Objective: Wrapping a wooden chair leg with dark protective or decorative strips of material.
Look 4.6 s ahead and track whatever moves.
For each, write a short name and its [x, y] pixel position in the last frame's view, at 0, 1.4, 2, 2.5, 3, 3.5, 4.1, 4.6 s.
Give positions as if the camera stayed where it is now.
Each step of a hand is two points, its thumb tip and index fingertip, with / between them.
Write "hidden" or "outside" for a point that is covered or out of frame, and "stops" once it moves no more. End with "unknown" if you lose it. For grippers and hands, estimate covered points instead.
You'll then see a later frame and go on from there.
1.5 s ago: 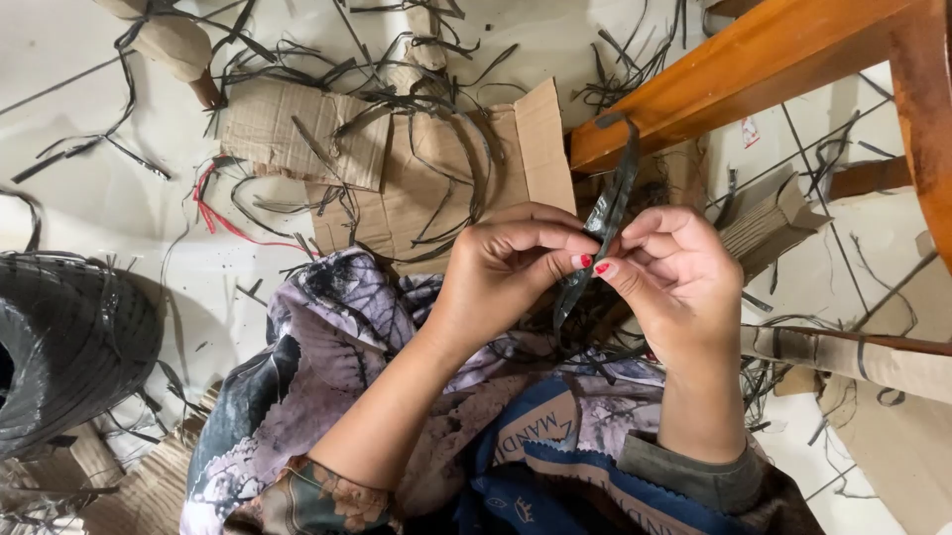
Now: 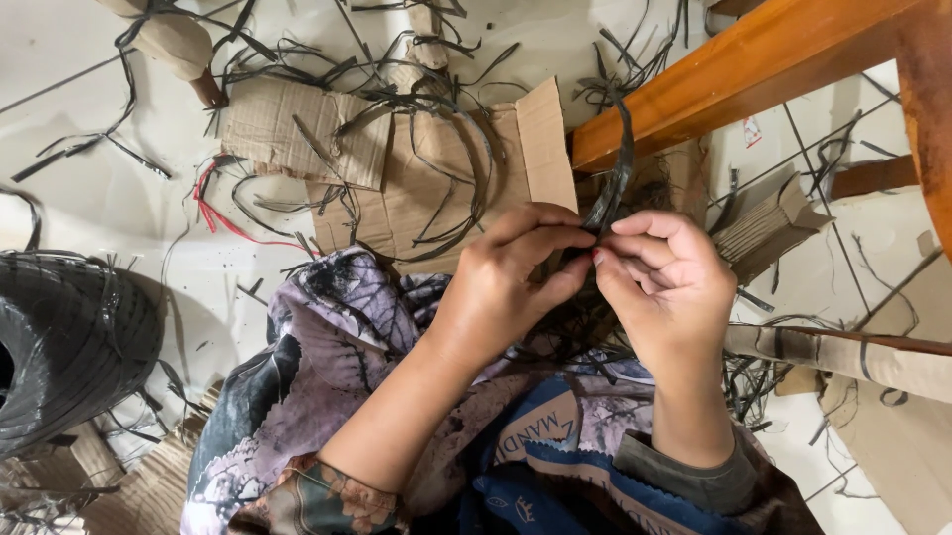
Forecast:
black plastic raffia strip: [604, 215] [596, 227] [593, 241] [593, 241] [595, 231] [586, 227] [589, 224] [593, 219]
left hand: [587, 251]/[588, 235] [589, 261]/[583, 240] [587, 265]/[585, 234] [583, 265]/[586, 233] [582, 261]/[574, 249] [587, 258]/[574, 254] [578, 256]/[568, 252] [582, 250]/[576, 242]

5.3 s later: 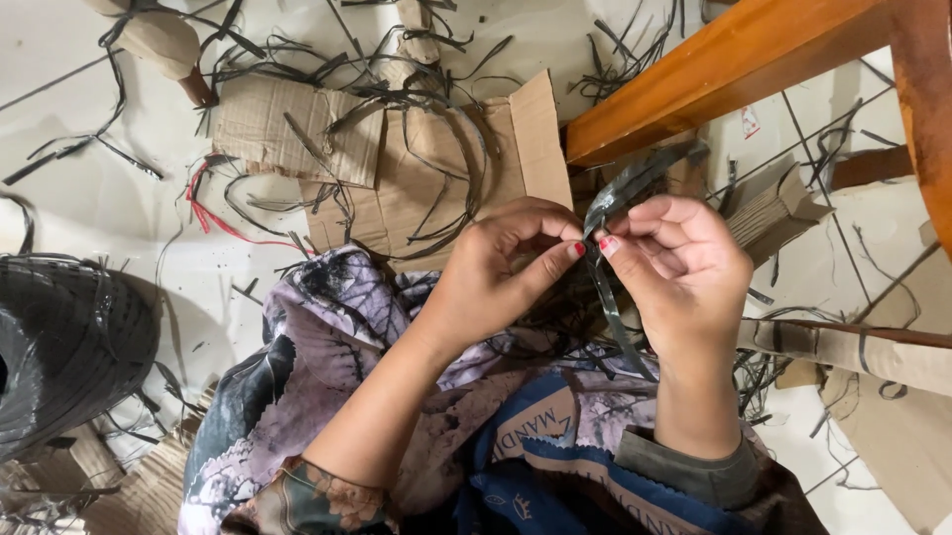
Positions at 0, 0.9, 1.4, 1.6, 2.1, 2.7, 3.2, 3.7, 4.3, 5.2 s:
black plastic raffia strip: [593, 226] [592, 223] [591, 226] [589, 222] [580, 219] [580, 229] [578, 230] [553, 200] [603, 254] [601, 263]
left hand: [578, 251]/[576, 244] [577, 249]/[574, 244] [573, 246]/[572, 243] [574, 239]/[574, 236] [562, 227]/[567, 227] [569, 244]/[562, 224] [567, 228]/[557, 220] [523, 205]/[522, 198] [598, 273]/[594, 237] [581, 250]/[584, 231]
right hand: [607, 242]/[639, 214] [593, 250]/[624, 221] [609, 246]/[631, 228] [609, 251]/[617, 242] [602, 255]/[617, 236] [593, 266]/[625, 236] [602, 253]/[612, 235] [641, 256]/[659, 234] [607, 279]/[635, 217] [617, 274]/[642, 219]

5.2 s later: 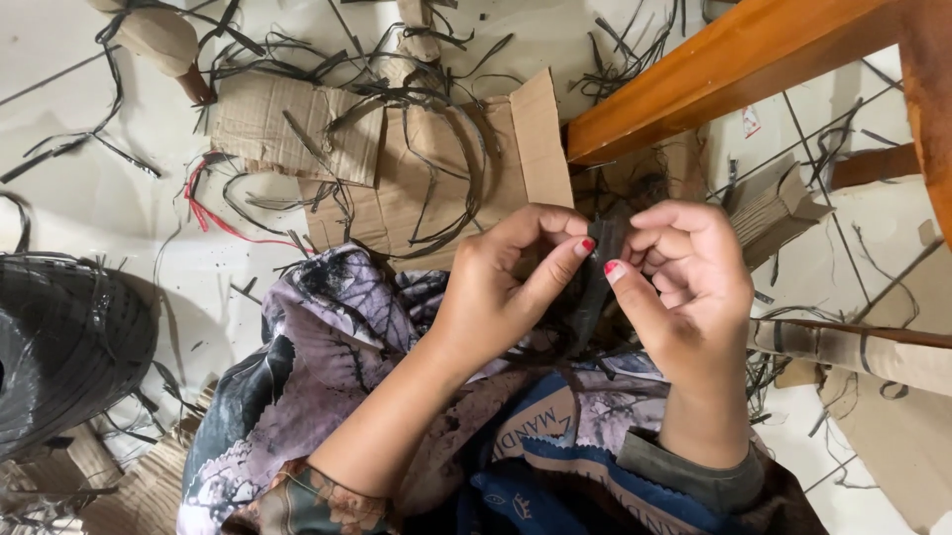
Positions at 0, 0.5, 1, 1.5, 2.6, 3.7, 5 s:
left hand: [581, 251]/[584, 233] [584, 263]/[582, 240] [591, 262]/[590, 246] [591, 273]/[592, 250] [598, 268]/[590, 266] [597, 270]/[598, 253] [590, 268]/[591, 251]
right hand: [616, 275]/[642, 221] [594, 265]/[616, 241] [618, 247]/[618, 250] [609, 258]/[632, 220] [621, 243]/[629, 277] [617, 247]/[621, 264] [609, 237]/[607, 253]

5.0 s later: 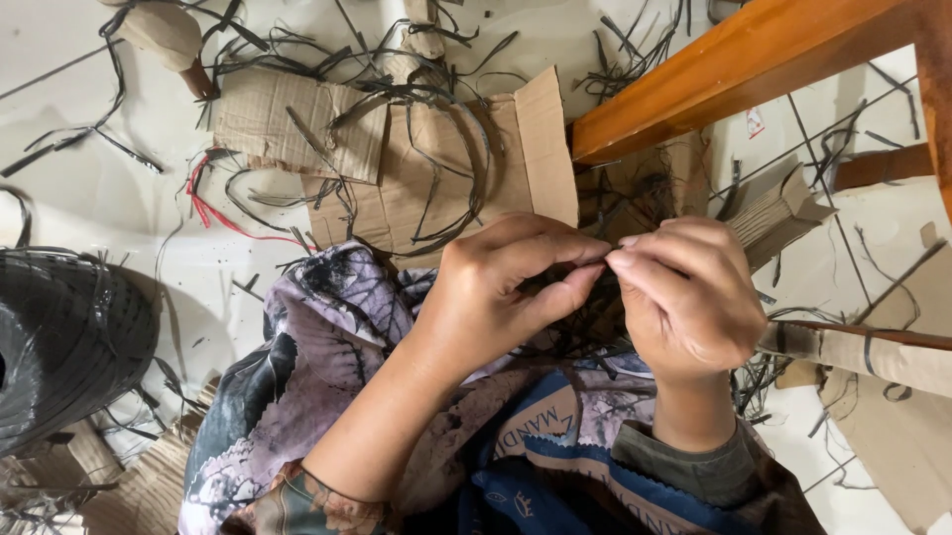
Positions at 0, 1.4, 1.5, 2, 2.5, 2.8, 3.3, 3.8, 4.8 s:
left hand: [593, 268]/[594, 251] [594, 274]/[590, 255] [592, 273]/[589, 254] [580, 266]/[584, 248] [583, 279]/[590, 251] [597, 303]/[622, 240] [594, 291]/[591, 272] [579, 265]/[580, 251] [519, 275]/[534, 264]
right hand: [612, 236]/[610, 253] [620, 240]/[598, 255] [621, 239]/[603, 256] [599, 250]/[600, 249] [604, 250]/[601, 261] [603, 272]/[617, 269] [607, 280]/[625, 273] [601, 278]/[613, 268] [700, 219]/[699, 199]

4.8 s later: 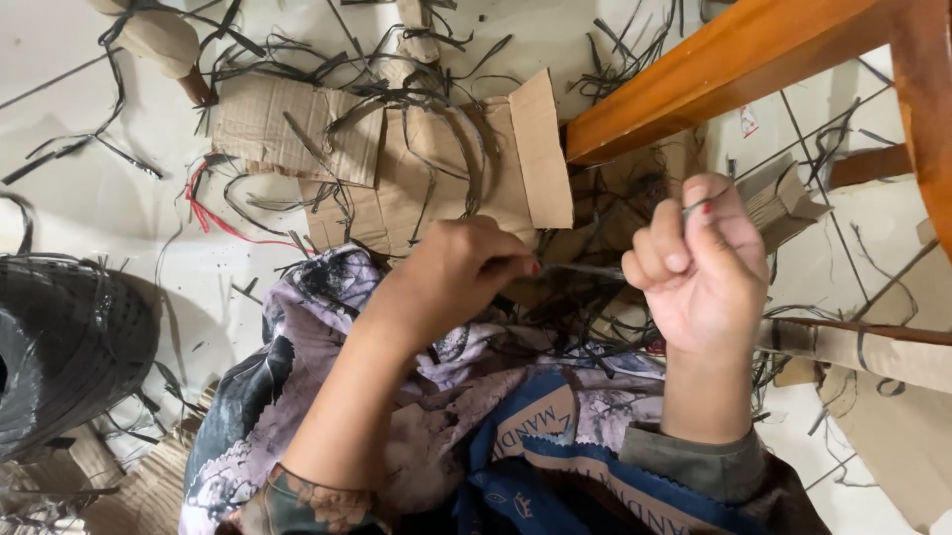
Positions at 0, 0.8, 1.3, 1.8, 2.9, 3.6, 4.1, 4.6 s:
black plastic raffia strip: [583, 270] [349, 196] [520, 245] [497, 220] [509, 229] [524, 222] [529, 226] [480, 204]
black plastic raffia strip: hidden [547, 226] [592, 183] [518, 194] [533, 198] [558, 203] [559, 202] [570, 212]
left hand: [516, 274]/[531, 263] [344, 146]/[356, 188] [563, 254]/[553, 222] [568, 207]/[546, 234] [576, 244]/[556, 201] [579, 229]/[566, 203] [580, 236]/[566, 196] [534, 215]/[547, 176]
right hand: [695, 217]/[694, 196] [587, 226]/[602, 240] [586, 227]/[590, 269] [554, 292]/[566, 225] [565, 243]/[561, 239] [588, 231]/[584, 236] [582, 241]/[580, 240] [612, 199]/[604, 200]

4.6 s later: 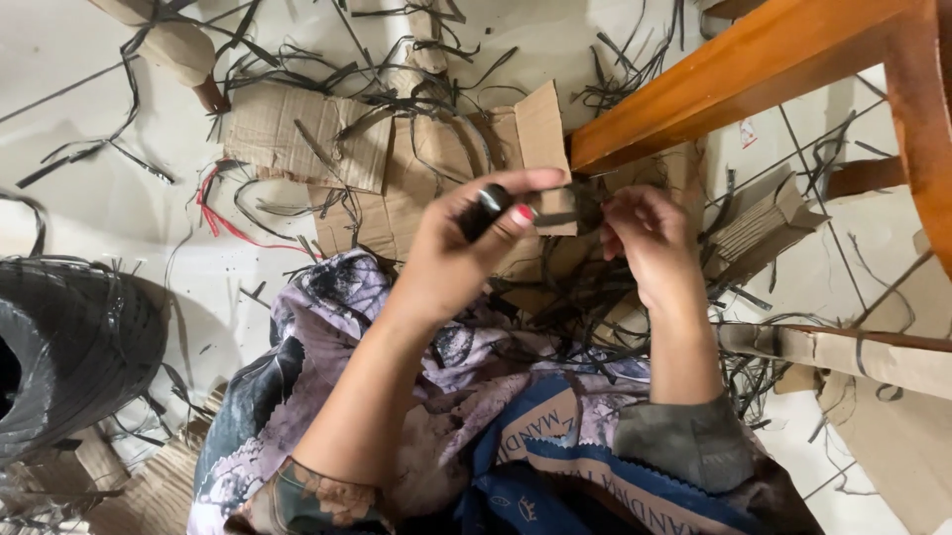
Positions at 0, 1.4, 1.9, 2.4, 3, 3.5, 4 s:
black plastic raffia strip: [485, 208] [520, 195] [614, 281] [632, 283] [657, 317] [588, 222] [608, 238]
left hand: [537, 219]/[550, 181] [490, 175]/[504, 143] [621, 321]/[599, 218] [505, 304]/[513, 293] [529, 297]/[499, 254] [571, 237]/[607, 217] [582, 255]/[591, 248]
right hand: [613, 204]/[605, 206] [624, 242]/[626, 225] [599, 262]/[591, 276] [806, 230]/[769, 254] [691, 249]/[669, 253] [645, 243]/[641, 241] [631, 251]/[626, 233]

